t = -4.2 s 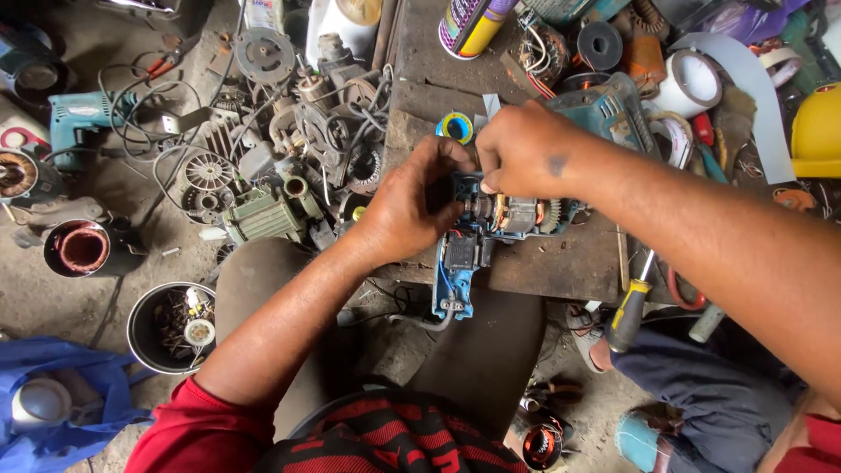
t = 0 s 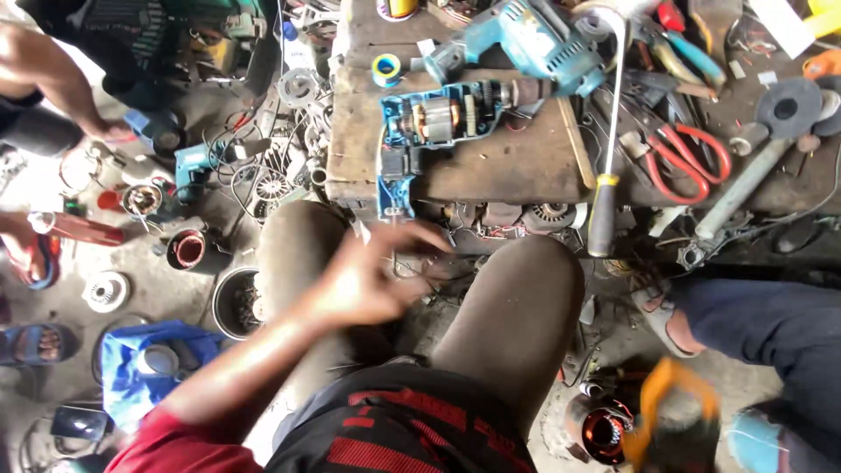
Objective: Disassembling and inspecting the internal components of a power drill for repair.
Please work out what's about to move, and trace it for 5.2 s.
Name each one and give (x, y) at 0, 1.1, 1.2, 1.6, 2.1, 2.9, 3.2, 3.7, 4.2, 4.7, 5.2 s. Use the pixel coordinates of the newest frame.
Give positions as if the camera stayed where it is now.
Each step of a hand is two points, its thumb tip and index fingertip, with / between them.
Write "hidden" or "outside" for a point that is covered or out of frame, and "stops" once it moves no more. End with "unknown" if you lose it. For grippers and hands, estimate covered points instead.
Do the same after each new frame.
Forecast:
black clamp meter with orange jaws: (677, 427) (670, 129) stops
blue test lead wire: hidden (382, 230) (391, 222) (430, 189) (461, 190) (585, 211) (577, 185) (480, 159) (432, 183) (430, 192) (456, 192)
tan test lead wire: hidden (395, 220) (401, 213) (424, 182) (449, 191) (580, 207) (576, 182) (480, 157) (401, 208) (402, 207) (437, 223)
left hand: (417, 280)/(444, 245) (342, 253)/(336, 258) (345, 270)/(346, 258) (316, 256)/(321, 256) (337, 248)/(339, 250) (371, 292)/(361, 281) (390, 245)/(395, 245) (368, 179)/(377, 182) (355, 135)/(359, 127) (367, 145)/(369, 132) (404, 139)/(400, 134)
right hand: (672, 428)/(693, 412) (513, 203)/(512, 169) (382, 264)/(371, 208) (339, 268)/(335, 239) (354, 262)/(358, 256) (493, 266)/(493, 261) (479, 234)/(474, 231) (385, 202)/(390, 194) (443, 108)/(424, 92) (420, 126)/(402, 116) (449, 110)/(430, 100)

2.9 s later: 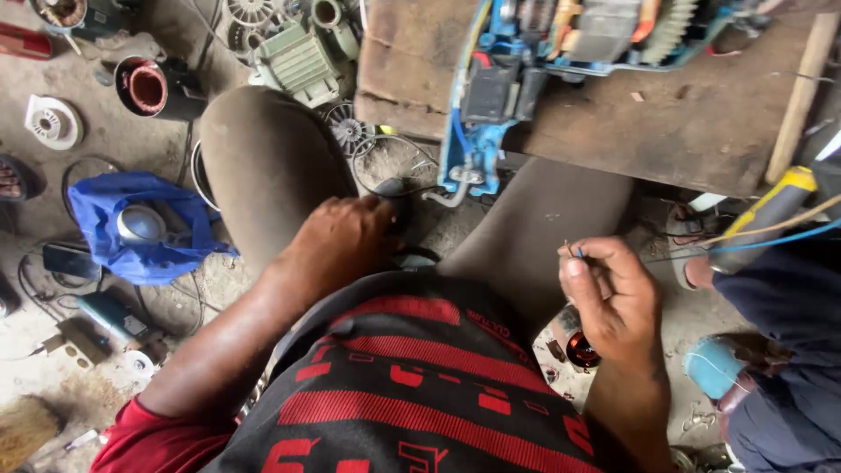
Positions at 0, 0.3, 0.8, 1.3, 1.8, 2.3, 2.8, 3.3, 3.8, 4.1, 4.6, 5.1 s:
opened blue drill with exposed motor: (578, 39) (578, 39) (578, 39) (578, 39) (578, 39) (578, 39) outside outside (582, 40) (601, 32) (595, 38) (601, 33)
blue test lead wire: (756, 243) (804, 245) (713, 238) (585, 244) (567, 244) (617, 261) (622, 245) (618, 265) (745, 284) (733, 186) (727, 183) (766, 238)
tan test lead wire: (749, 233) (805, 239) (714, 234) (501, 246) (498, 235) (540, 251) (609, 245) (560, 244) (611, 246) (644, 239) stops
left hand: (396, 244)/(384, 224) (453, 254)/(456, 243) (457, 202)/(469, 201) (433, 67)/(443, 48) (451, 88)/(462, 61) (522, 78)/(514, 61) (532, 73)/(505, 54) (522, 77)/(498, 13) (532, 78)/(509, 11) (538, 78)/(514, 19) (532, 83)/(511, 21) (543, 83)/(511, 13)
right hand: (576, 266)/(574, 253) (589, 256)/(581, 247) (471, 225)/(486, 218) (668, 75)/(653, 35) (582, 86)/(556, 62) (668, 71)/(643, 44) (621, 40)/(595, 32) (559, 55)/(555, 45) outside outside outside outside

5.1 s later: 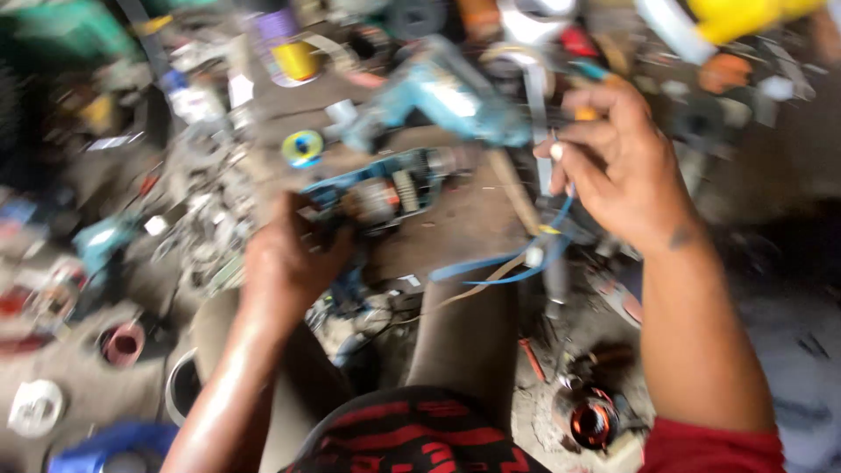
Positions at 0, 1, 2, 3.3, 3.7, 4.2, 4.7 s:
opened blue drill with exposed motor: (368, 204) (385, 179) (396, 178) (333, 220) (359, 211) (363, 213) (377, 232)
blue test lead wire: (493, 267) (539, 250) hidden (512, 296) (526, 308) (523, 302) (524, 297)
tan test lead wire: (460, 296) (404, 321) (409, 317) (510, 289) (527, 311) (526, 313) (525, 301)
left hand: (350, 236)/(318, 212) (345, 241)/(305, 209) (348, 235)/(310, 206) (291, 282)/(263, 266) (367, 251)/(307, 242) (315, 237)/(323, 274) (367, 285)/(373, 295)
right hand: (556, 152)/(547, 117) (336, 213)/(338, 223) (335, 207)/(332, 211) (418, 318)/(415, 310) (385, 306)/(377, 284) (348, 309)/(369, 263) (350, 313)/(397, 276)

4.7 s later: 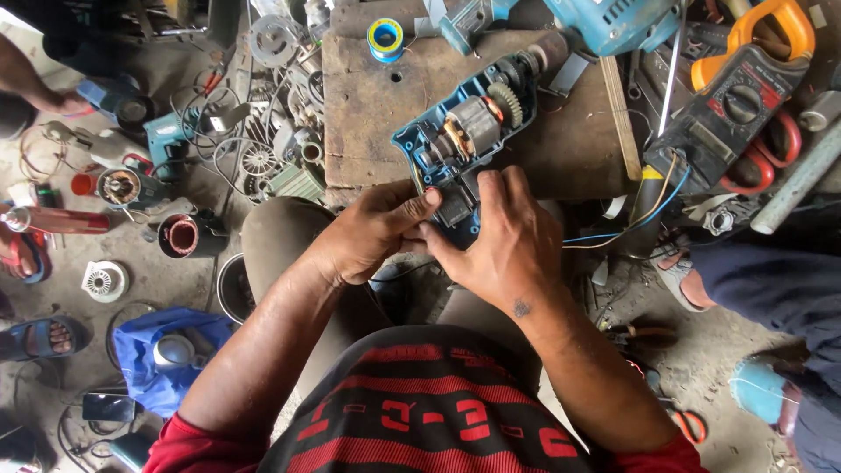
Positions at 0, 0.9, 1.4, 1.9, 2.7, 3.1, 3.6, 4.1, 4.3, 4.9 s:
opened blue drill with exposed motor: (467, 134) (464, 140) (457, 140) (458, 142) (459, 143) (456, 142) (455, 138) (450, 139) (444, 136) (435, 123)
blue test lead wire: (624, 233) (628, 230) (620, 225) (607, 225) (609, 227) (597, 225) (598, 224) (591, 223) (590, 213) (539, 242)
tan test lead wire: (624, 236) (622, 233) (613, 228) (604, 223) (609, 223) (591, 230) (592, 229) (587, 220) (584, 215) (549, 225)
left hand: (441, 195)/(442, 211) (458, 210)/(461, 209) (460, 221)/(464, 209) (461, 219)/(459, 207) (457, 217)/(453, 210) (439, 217)/(447, 219) (441, 215)/(444, 219) (440, 212)/(441, 211) (436, 209)/(437, 207) (381, 232)/(400, 233)
right hand: (422, 220)/(475, 192) (447, 220)/(474, 215) (451, 230)/(469, 211) (452, 233)/(462, 201) (444, 238)/(461, 193) (433, 224)/(452, 203) (435, 229)/(455, 197) (436, 223)/(446, 201) (429, 222)/(441, 201) (382, 228)/(420, 176)

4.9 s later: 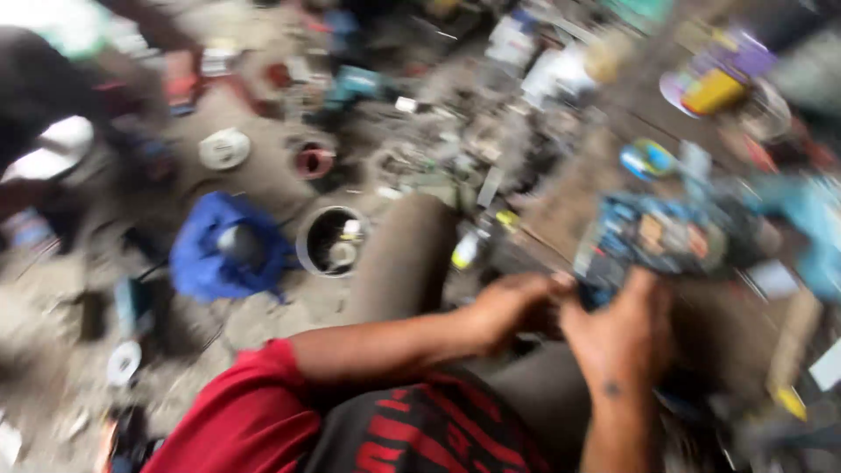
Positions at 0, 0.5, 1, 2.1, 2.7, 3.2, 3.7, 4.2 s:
blue test lead wire: (713, 394) (660, 387) (673, 410) (783, 449) (734, 425) (703, 366) (728, 375) (756, 425)
tan test lead wire: (732, 387) (696, 375) (680, 401) (755, 421) (728, 417) (698, 360) (713, 364) (734, 408)
drill power cord with plug: hidden hidden (475, 328) (524, 402) (536, 309) (541, 274) (567, 288) (570, 314)
left hand: (561, 288)/(571, 299) (548, 281)/(558, 285) (466, 360)/(464, 354) (529, 426)/(527, 382) (544, 330)/(547, 296) (551, 282)/(558, 284) (555, 293)/(555, 301) (557, 315)/(564, 312)
right hand: (568, 286)/(631, 272) (679, 362)/(673, 351) (663, 430)/(639, 420) (676, 431)/(650, 402) (595, 385)/(571, 369) (577, 306)/(562, 307) (584, 311)/(577, 323) (617, 340)/(611, 332)

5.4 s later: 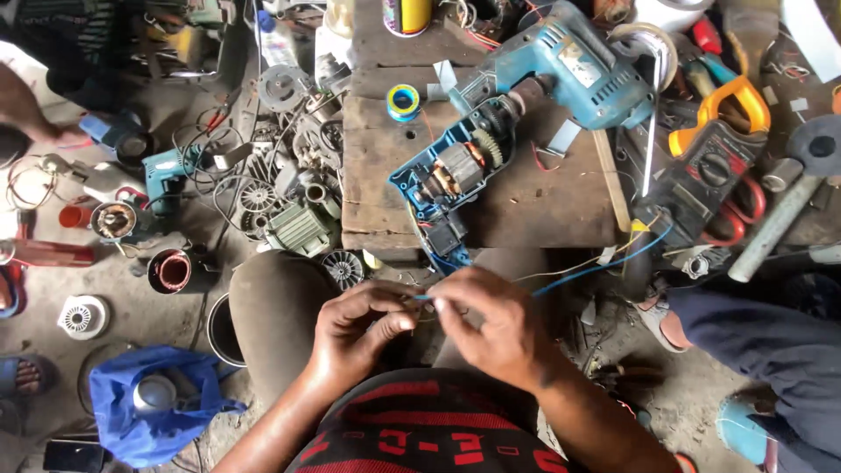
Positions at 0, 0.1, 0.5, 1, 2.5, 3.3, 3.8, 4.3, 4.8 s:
blue test lead wire: (585, 271) (606, 292) (614, 269) (619, 287) (571, 285) (615, 274) (614, 285) (596, 292) (578, 299)
tan test lead wire: (565, 272) (587, 276) (439, 305) (581, 286) (565, 286) (456, 306) (462, 315) (442, 312) (587, 297)
drill power cord with plug: (407, 309) (401, 301) (398, 293) (408, 296) (397, 292) (409, 288) (417, 296) (404, 298) (411, 304)
left hand: (414, 324)/(413, 320) (413, 316)/(409, 315) (417, 300)/(411, 299) (428, 305)/(428, 304) (408, 302)/(402, 295) (412, 298)/(412, 298) (421, 307)/(423, 306) (412, 309)/(406, 307) (417, 309)/(410, 311)
right hand: (443, 300)/(436, 295) (462, 261)/(450, 256) (463, 214)/(438, 197) (444, 228)/(437, 190) (426, 266)/(413, 259) (447, 222)/(437, 188) (449, 221)/(441, 192) (483, 222)/(470, 186) (470, 328)/(466, 317)

